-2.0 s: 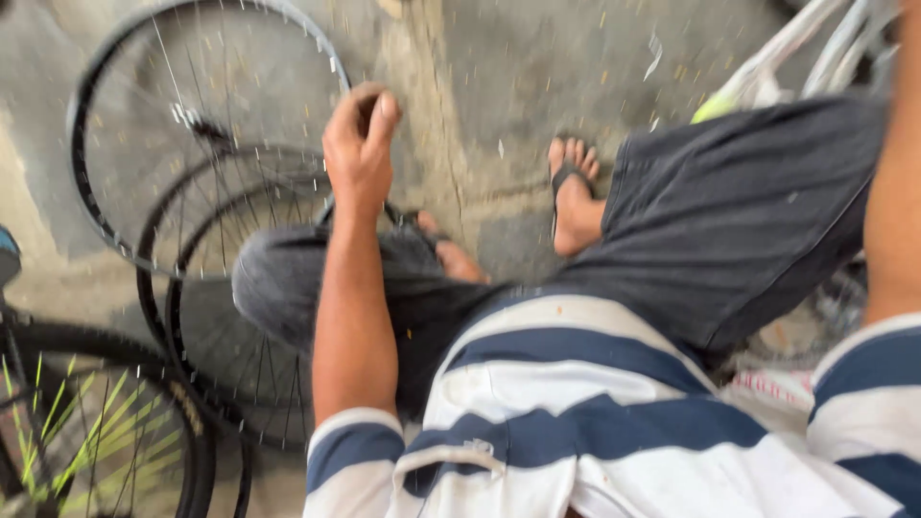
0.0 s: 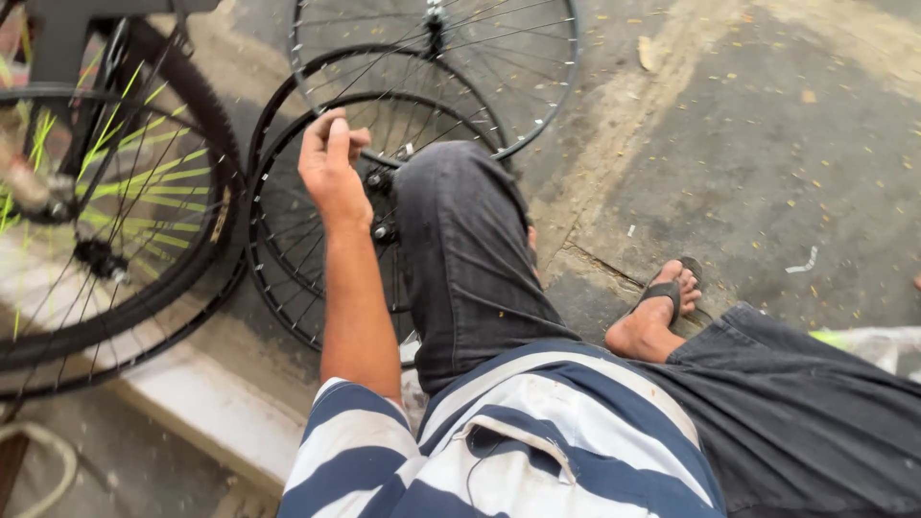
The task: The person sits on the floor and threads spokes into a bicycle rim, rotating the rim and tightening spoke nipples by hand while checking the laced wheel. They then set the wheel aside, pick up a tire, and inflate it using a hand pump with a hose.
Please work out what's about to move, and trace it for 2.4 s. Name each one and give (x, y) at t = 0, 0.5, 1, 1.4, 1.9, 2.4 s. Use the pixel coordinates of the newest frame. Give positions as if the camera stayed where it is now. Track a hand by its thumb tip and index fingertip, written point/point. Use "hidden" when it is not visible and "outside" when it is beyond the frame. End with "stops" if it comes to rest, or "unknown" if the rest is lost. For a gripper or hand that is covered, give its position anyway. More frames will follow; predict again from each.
black spoked bicycle wheel without tire: (435, 32) (431, 45) (427, 27) (427, 20) outside (675, 113)
small yellow-handled tool: hidden hidden hidden (901, 247) (781, 311) hidden
left hand: (340, 110)/(342, 98) (372, 138)/(335, 146) (398, 110)/(407, 141) (395, 78)/(391, 114) outside (678, 132)/(669, 104)

